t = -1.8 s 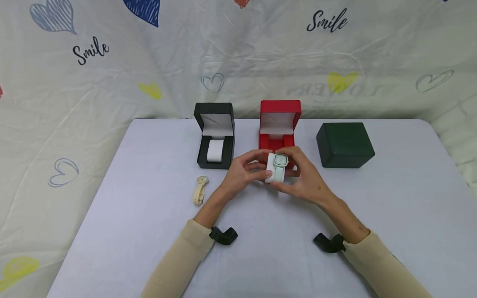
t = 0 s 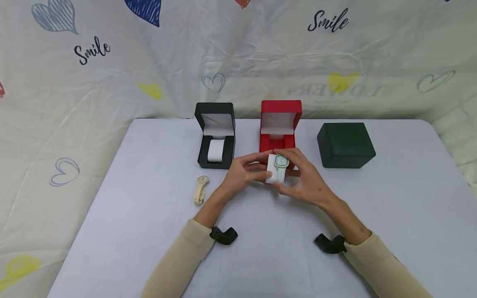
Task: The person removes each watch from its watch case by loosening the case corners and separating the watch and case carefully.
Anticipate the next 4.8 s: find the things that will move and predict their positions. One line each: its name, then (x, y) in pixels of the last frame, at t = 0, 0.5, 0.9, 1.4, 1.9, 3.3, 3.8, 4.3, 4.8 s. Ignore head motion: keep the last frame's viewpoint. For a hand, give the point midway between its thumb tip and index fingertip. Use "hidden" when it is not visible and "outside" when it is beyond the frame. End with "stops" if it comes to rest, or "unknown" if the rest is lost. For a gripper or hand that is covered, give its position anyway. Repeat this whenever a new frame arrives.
mint green wristwatch: (281, 166) (283, 168) (283, 167) (282, 165) (284, 166) (285, 168) (289, 164) (298, 159) (299, 158)
white watch cushion: (274, 169) (274, 170) (275, 169) (274, 168) (277, 168) (275, 171) (277, 168) (277, 162) (278, 158)
left hand: (277, 164) (278, 165) (277, 165) (277, 163) (279, 163) (278, 164) (279, 162) (277, 158) (278, 154)
right hand: (281, 170) (282, 171) (282, 170) (281, 169) (282, 169) (284, 171) (289, 160) (298, 152) (301, 148)

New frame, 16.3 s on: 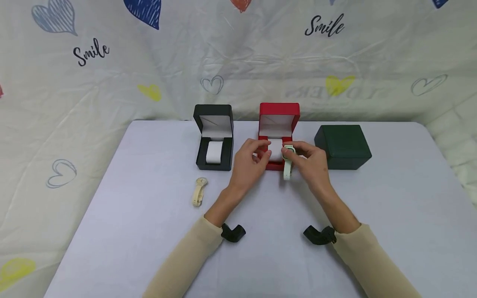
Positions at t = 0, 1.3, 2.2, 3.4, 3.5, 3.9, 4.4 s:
mint green wristwatch: (288, 159) (279, 164) (274, 170) (267, 181) (266, 183) (264, 186) (264, 190)
left hand: (277, 149) (283, 172) (278, 176) (271, 187) (270, 188) (269, 192) (268, 194)
right hand: (290, 146) (285, 154) (282, 162) (275, 174) (275, 175) (272, 178) (272, 181)

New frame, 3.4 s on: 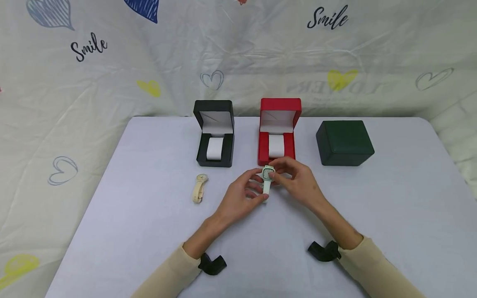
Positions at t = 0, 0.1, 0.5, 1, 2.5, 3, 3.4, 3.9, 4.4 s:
left hand: (272, 184) (271, 185) (270, 189) (269, 191) (269, 190) (268, 189) (268, 189) (267, 178) (280, 173)
right hand: (276, 171) (275, 172) (273, 175) (273, 178) (272, 181) (272, 180) (273, 180) (280, 175) (313, 155)

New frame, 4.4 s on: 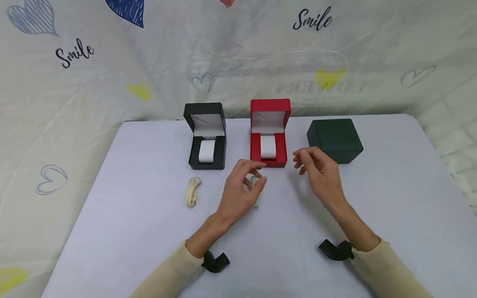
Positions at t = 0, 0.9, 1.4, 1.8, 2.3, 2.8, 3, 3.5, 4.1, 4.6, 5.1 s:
left hand: (271, 173) (303, 168) (314, 168) (323, 169) (325, 167) (327, 160) (327, 156) (328, 151) (328, 146) stops
right hand: (303, 154) (341, 141) (356, 138) (363, 139) (359, 140) stops

